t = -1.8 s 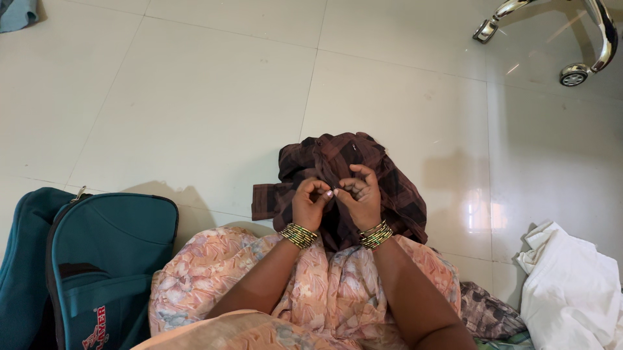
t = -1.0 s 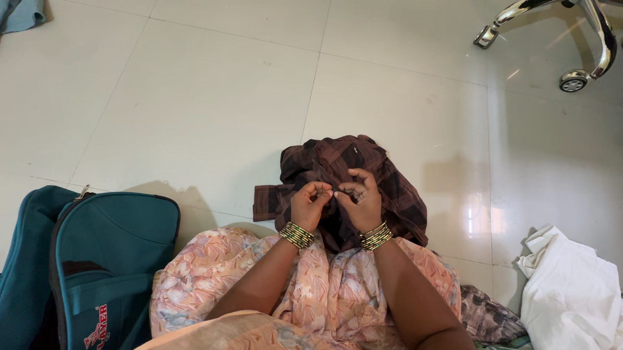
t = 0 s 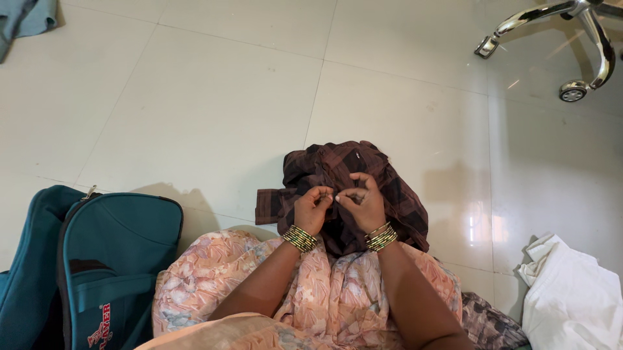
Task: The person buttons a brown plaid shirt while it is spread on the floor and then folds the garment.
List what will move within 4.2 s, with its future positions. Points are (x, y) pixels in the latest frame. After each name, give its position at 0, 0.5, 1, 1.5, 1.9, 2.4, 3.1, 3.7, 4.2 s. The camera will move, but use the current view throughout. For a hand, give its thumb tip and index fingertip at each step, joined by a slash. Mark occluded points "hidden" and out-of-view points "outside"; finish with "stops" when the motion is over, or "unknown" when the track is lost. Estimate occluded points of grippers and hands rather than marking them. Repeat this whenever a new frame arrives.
left hand: (331, 196)/(332, 191) (330, 190)/(325, 195) (330, 192)/(324, 193) (328, 192)/(318, 184) (330, 194)/(319, 183) (331, 195)/(324, 183) (313, 178)/(314, 176) (320, 183)/(320, 182) (338, 198)/(328, 188)
right hand: (339, 197)/(351, 178) (335, 198)/(348, 177) (335, 200)/(345, 179) (334, 201)/(343, 180) (337, 199)/(345, 180) (336, 199)/(346, 180) (471, 195)/(492, 177) (430, 177)/(410, 161) (345, 189)/(345, 183)

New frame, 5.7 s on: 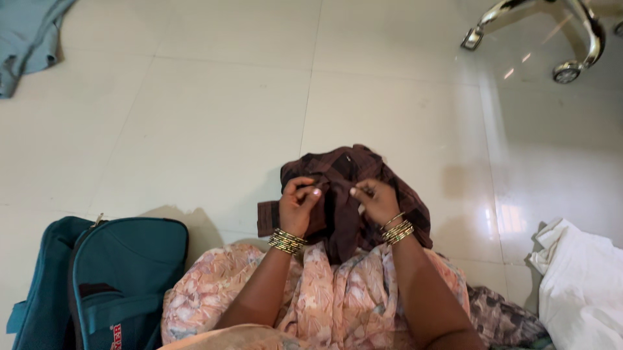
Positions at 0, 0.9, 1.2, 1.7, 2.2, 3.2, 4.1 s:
left hand: (316, 192)/(313, 188) (333, 200)/(330, 195) (331, 200)/(330, 196) (329, 196)/(327, 192) (333, 202)/(331, 198) (329, 197)/(327, 199) (323, 194)/(322, 191)
right hand: (352, 192)/(354, 191) (343, 200)/(348, 193) (341, 204)/(343, 197) (344, 199)/(339, 196) (348, 199)/(343, 200) (339, 207)/(339, 202) (393, 172)/(391, 169)

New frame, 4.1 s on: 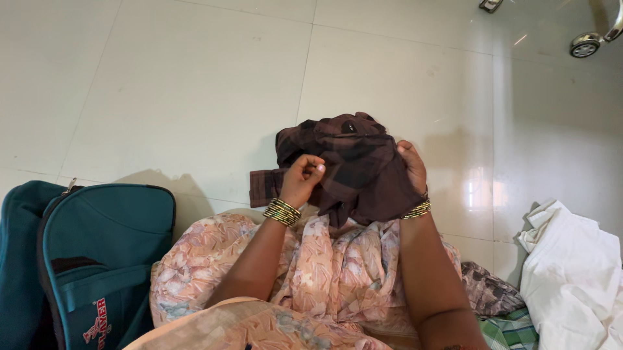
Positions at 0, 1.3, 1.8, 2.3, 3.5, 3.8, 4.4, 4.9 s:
brown plaid shirt: (346, 165) (345, 177) (340, 188) (348, 127) (337, 157) (337, 158) (336, 177) (341, 172)
left hand: (323, 167)/(322, 164) (313, 190)/(312, 181) (292, 136)/(288, 148) (263, 40)/(250, 33) (268, 210)/(266, 203) (252, 187)/(255, 176) (231, 129)/(230, 129) (313, 200)/(310, 189)
right hand: (400, 148)/(398, 144) (368, 175)/(378, 156) (372, 172)/(403, 159) (449, 83)/(453, 78) (390, 226)/(385, 214) (416, 197)/(416, 196) (453, 133)/(458, 132) (382, 179)/(387, 167)

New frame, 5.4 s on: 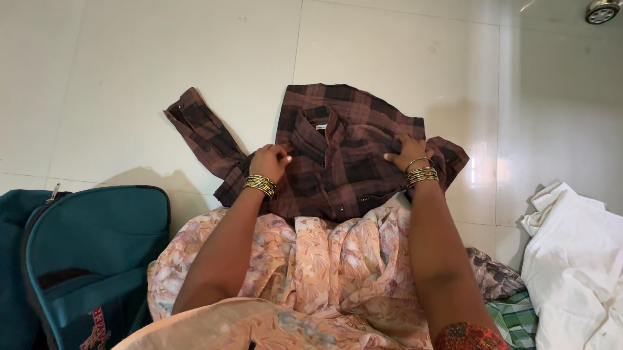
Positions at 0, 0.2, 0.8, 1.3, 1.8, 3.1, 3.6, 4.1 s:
left hand: (291, 162)/(285, 160) (300, 159)/(295, 157) (326, 170)/(323, 165) (320, 169)/(316, 169) (324, 170)/(325, 167) (329, 171)/(320, 171) (318, 167)/(313, 167) (344, 181)/(338, 178)
right hand: (386, 158)/(399, 136) (363, 147)/(375, 138) (336, 167)/(340, 167) (340, 170)/(343, 171) (331, 172)/(335, 171) (328, 174)/(329, 174) (324, 175)/(326, 173) (363, 146)/(363, 148)

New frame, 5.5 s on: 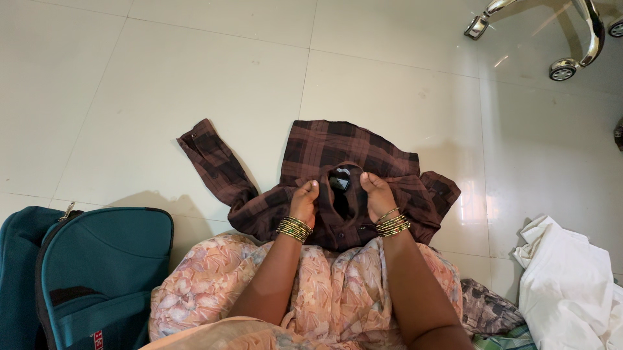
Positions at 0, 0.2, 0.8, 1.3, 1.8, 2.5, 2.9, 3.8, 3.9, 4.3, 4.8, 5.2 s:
brown plaid shirt: (343, 183) (343, 183) (342, 183) (343, 183) (342, 184) (344, 182) (344, 184) (345, 188) (344, 190) (344, 197) (378, 183) (433, 146)
left hand: (316, 179)/(323, 184) (318, 181)/(326, 185) (313, 180)/(321, 185) (301, 175)/(310, 175) (326, 186)/(306, 175) (320, 185)/(309, 171) (304, 182)/(307, 172) (284, 208)/(272, 186) (279, 199)/(269, 181) (261, 185)/(257, 182) (177, 108)/(179, 100) outside
right hand: (362, 173)/(356, 181) (363, 174)/(354, 179) (373, 170)/(360, 181) (373, 170)/(367, 171) (358, 180)/(360, 175) (336, 199)/(339, 189) (379, 198)/(372, 177) (414, 175)/(414, 171) (415, 180)/(415, 174) (427, 186)/(426, 180) (571, 165)/(571, 165) outside

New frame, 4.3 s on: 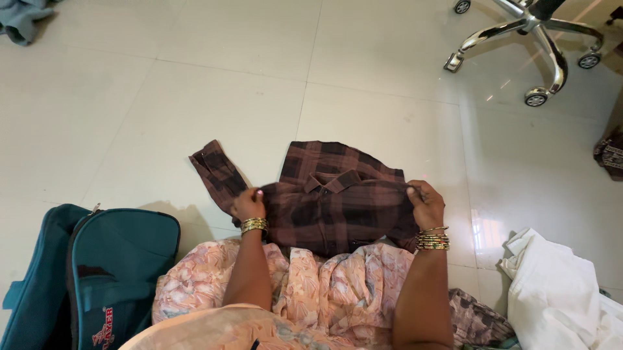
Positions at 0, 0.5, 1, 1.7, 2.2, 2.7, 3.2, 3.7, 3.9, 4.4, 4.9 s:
brown plaid shirt: (336, 202) (356, 174) (405, 149) (421, 145) (377, 177) (364, 181) (368, 171) (368, 173) (371, 173) (363, 175) (360, 169)
left hand: (262, 195)/(259, 192) (197, 112)/(198, 106) (283, 20)/(276, 33) (293, 25)/(297, 24) (284, 172)/(282, 172) (287, 190)/(282, 167) (306, 203)/(297, 179) (306, 202)/(295, 179) (304, 190)/(291, 172) (271, 169)/(262, 161) (308, 196)/(301, 172)
right hand: (409, 191)/(408, 185) (513, 156)/(513, 156) outside (398, 208)/(388, 195) (352, 220)/(348, 212) (404, 210)/(410, 203) (461, 133)/(470, 124) (349, 204)/(354, 181) (352, 206)/(356, 185) (352, 205)/(357, 185) (306, 208)/(307, 186)

